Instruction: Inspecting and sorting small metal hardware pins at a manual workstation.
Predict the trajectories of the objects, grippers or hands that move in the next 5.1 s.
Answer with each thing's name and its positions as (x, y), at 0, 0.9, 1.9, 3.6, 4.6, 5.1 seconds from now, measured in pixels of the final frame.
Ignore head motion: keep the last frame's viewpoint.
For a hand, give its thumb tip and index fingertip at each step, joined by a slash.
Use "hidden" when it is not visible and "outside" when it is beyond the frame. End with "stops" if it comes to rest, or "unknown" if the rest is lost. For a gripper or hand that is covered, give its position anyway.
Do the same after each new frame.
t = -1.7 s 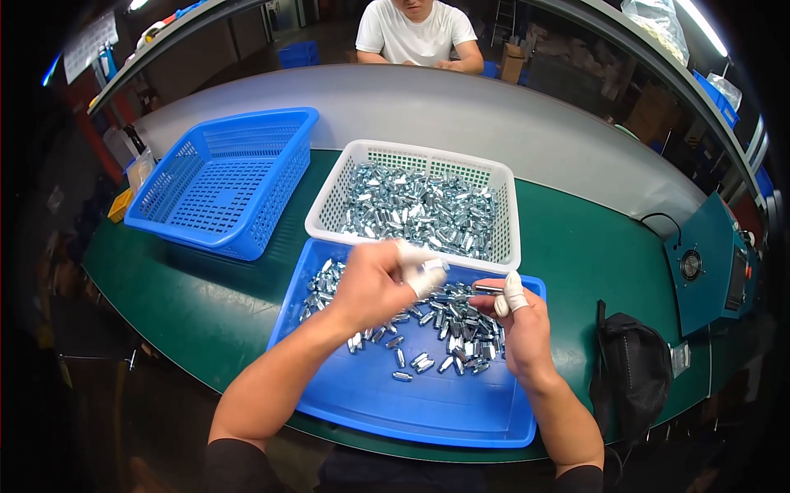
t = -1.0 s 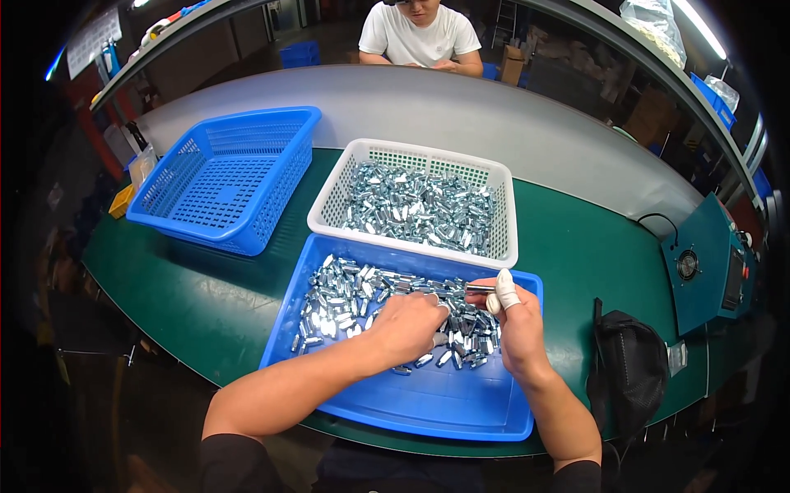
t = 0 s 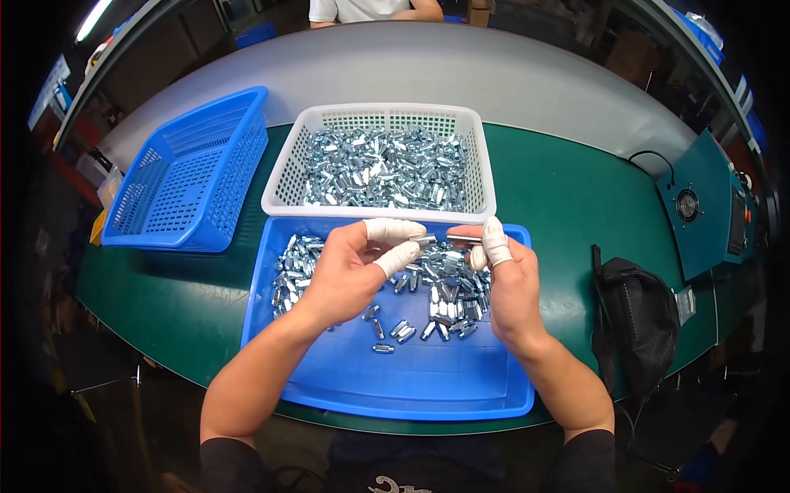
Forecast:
steel gauge rod: (465, 239) (456, 262) (451, 269) (456, 247) (453, 260) (449, 274)
small silver pin: (423, 240) (431, 262) hidden hidden hidden hidden
left hand: (414, 251)/(420, 235) (422, 273)/(433, 256) (429, 289)/(436, 270) (404, 294)/(403, 283) (425, 275)/(427, 257) (434, 286)/(433, 271)
right hand: (491, 225)/(454, 238) (482, 242)/(449, 243) (459, 252)/(435, 270) (481, 228)/(448, 249) (474, 240)/(447, 246) (453, 255)/(429, 271)

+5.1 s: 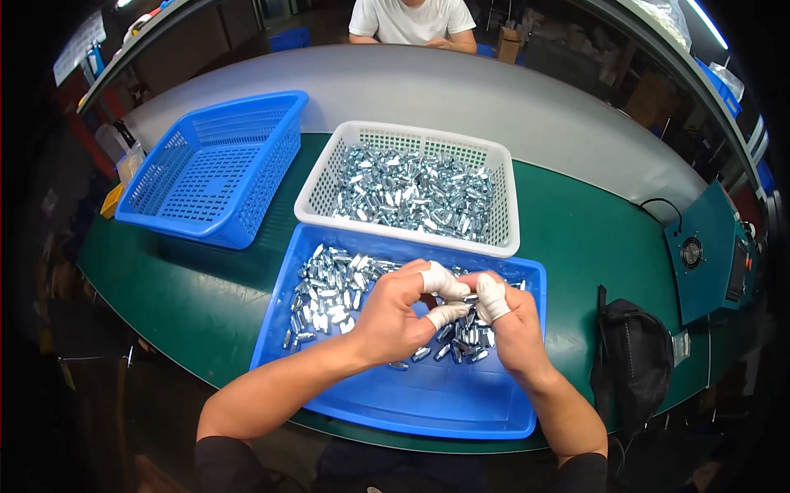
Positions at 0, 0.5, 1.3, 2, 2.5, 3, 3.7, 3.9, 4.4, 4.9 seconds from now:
steel gauge rod: (474, 298) (477, 292) (481, 283) (479, 285) (480, 296) (470, 296) (478, 285) (476, 284) (472, 287) (481, 284)
small silver pin: hidden hidden hidden hidden hidden hidden hidden (423, 279) (444, 282) (452, 277)
left hand: (459, 307)/(462, 293) (466, 315)/(472, 293) (407, 295)/(410, 289) (457, 303)/(453, 286) (455, 309)/(455, 293) (450, 305)/(462, 288) (414, 292)/(413, 281) (419, 290)/(415, 275) (437, 292)/(438, 271) (447, 289)/(450, 271)
right hand: (481, 281)/(455, 294) (477, 276)/(451, 295) (502, 260)/(473, 282) (499, 270)/(473, 289) (500, 276)/(474, 295) (480, 277)/(455, 305) (502, 264)/(470, 281) (498, 264)/(467, 282) (496, 267)/(465, 285) (505, 265)/(475, 281)

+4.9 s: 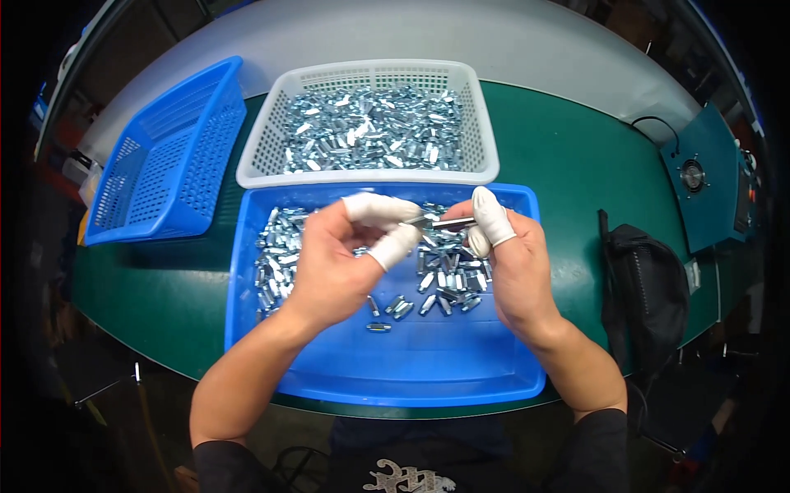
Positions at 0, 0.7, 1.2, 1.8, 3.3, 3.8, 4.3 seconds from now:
steel gauge rod: (457, 223) (449, 223) (455, 228) (461, 227) (469, 211) (453, 216) (451, 228)
small silver pin: (418, 221) (415, 221) (426, 231) (439, 233) hidden hidden hidden
left hand: (413, 236)/(415, 213) (408, 235)/(417, 213) (410, 240)/(422, 219) (418, 245)/(430, 223) (372, 217)/(372, 195) (421, 252)/(414, 229) (413, 247)/(416, 226)
right hand: (482, 197)/(449, 221) (476, 197)/(440, 227) (468, 202)/(437, 235) (476, 202)/(443, 231) (496, 182)/(461, 211) (483, 192)/(449, 219) (479, 200)/(446, 226)

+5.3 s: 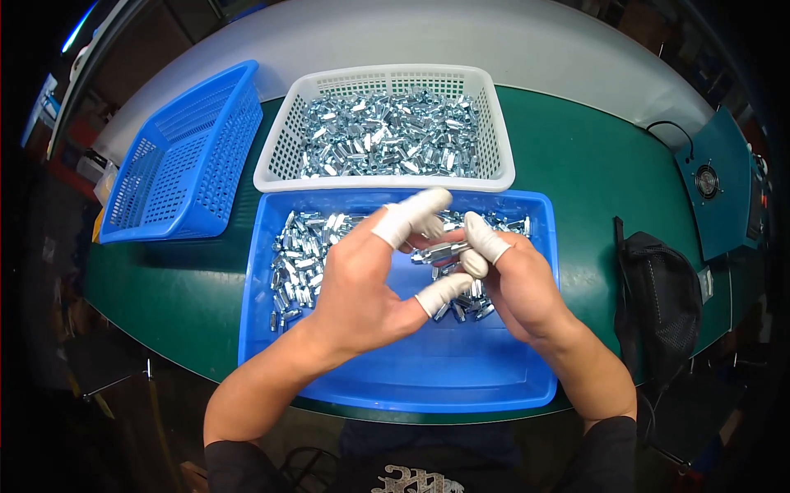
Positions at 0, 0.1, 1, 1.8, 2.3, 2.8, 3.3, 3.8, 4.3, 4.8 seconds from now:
steel gauge rod: (460, 248) (468, 242) (500, 220) (469, 233) (461, 242) (464, 244) (475, 239) (491, 227) (482, 227) (472, 226)
small silver pin: (431, 255) (444, 246) hidden hidden hidden hidden hidden hidden hidden hidden
small silver pin: hidden hidden hidden (430, 238) (434, 246) (435, 247) (454, 242) (446, 222) hidden hidden
left hand: (455, 266)/(449, 230) (451, 268)/(438, 228) (388, 200)/(380, 176) (433, 249)/(428, 229) (431, 265)/(425, 241) (434, 260)/(428, 247) (452, 257)/(440, 225) (434, 227)/(430, 203) (408, 256)/(413, 245) (442, 253)/(434, 233)
right hand: (474, 216)/(442, 246) (482, 212)/(446, 238) (523, 193)/(482, 219) (492, 208)/(467, 233) (494, 216)/(453, 227) (486, 219)/(442, 231) (487, 212)/(446, 233) (506, 202)/(472, 228) (508, 198)/(470, 229) (498, 205)/(470, 227)

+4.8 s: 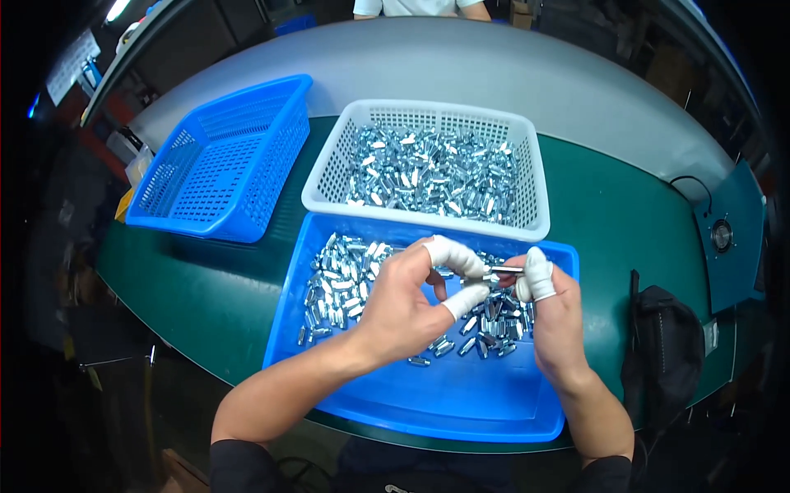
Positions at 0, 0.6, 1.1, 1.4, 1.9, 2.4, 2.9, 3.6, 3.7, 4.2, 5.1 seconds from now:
steel gauge rod: (507, 270) (501, 281) (495, 291) (499, 291) (505, 291) (506, 280) (499, 278) (505, 278) (522, 267) (503, 280) (495, 292)
small silver pin: (480, 279) (471, 284) (470, 296) hidden hidden hidden hidden hidden hidden hidden hidden
small silver pin: (437, 341) (437, 341) (437, 341) (437, 341) (437, 341) (437, 341) (450, 322) (475, 285) (462, 263) (472, 282) (472, 295)
left hand: (479, 292)/(474, 273) (475, 295)/(484, 270) (476, 311)/(484, 285) (468, 307)/(488, 289) (489, 306)/(481, 287) (449, 287)/(442, 261) (442, 336)/(438, 323) (474, 296)/(479, 274) (470, 280)/(476, 256) (470, 289)/(477, 272) (475, 301)/(485, 284)
right hand: (533, 253)/(505, 271) (535, 259)/(506, 274) (518, 269)/(487, 289) (507, 276)/(479, 298) (518, 268)/(489, 286) (531, 259)/(495, 277) (526, 257)/(490, 274) (535, 257)/(499, 271) (550, 253)/(510, 264) (527, 266)/(495, 275) (516, 273)/(486, 287)

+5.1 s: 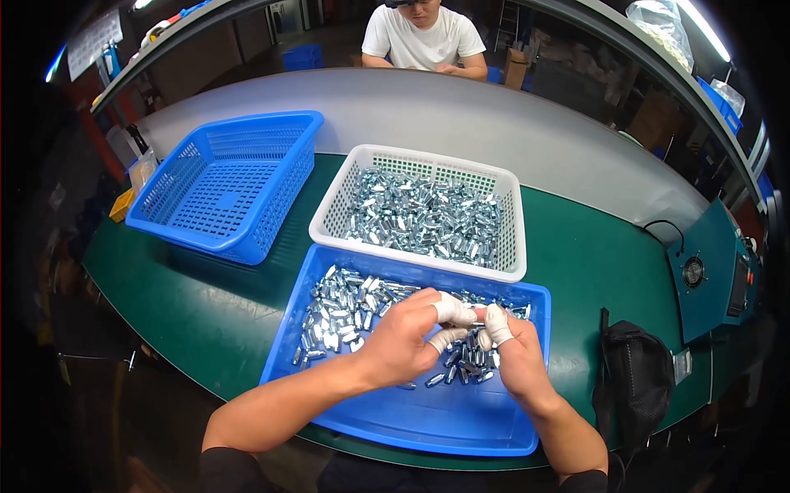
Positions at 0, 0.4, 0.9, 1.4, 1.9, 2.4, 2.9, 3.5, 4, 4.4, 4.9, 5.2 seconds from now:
steel gauge rod: (479, 324) (485, 319) (495, 306) (497, 300) (492, 307) (486, 313) (484, 317) (512, 300) (510, 302) (493, 310) (484, 316) (482, 326)
small silver pin: (436, 380) (436, 380) (436, 380) (436, 380) (447, 349) (459, 311) (467, 317) (450, 294) hidden hidden hidden hidden
small silver pin: hidden hidden hidden hidden hidden (451, 337) (451, 337) (451, 337) (457, 319) (462, 305) (454, 313) (466, 328)
left hand: (461, 331)/(471, 316) (464, 327)/(461, 320) (447, 300)/(457, 279) (435, 366)/(435, 339) (451, 346)/(466, 325) (452, 324)/(457, 304) (471, 333)/(471, 302) (442, 305)/(440, 292) (437, 344)/(447, 328) (459, 314)/(461, 294) (456, 330)/(461, 310) (465, 342)/(473, 319)
right hand: (498, 308)/(471, 320) (504, 303)/(473, 315) (516, 294)/(483, 306) (525, 283)/(488, 297) (517, 292)/(484, 303) (509, 298)/(479, 311) (502, 300)/(474, 312) (541, 284)/(503, 298) (539, 287)/(503, 298) (520, 292)/(487, 308) (509, 303)/(482, 317) (494, 313)/(471, 328)

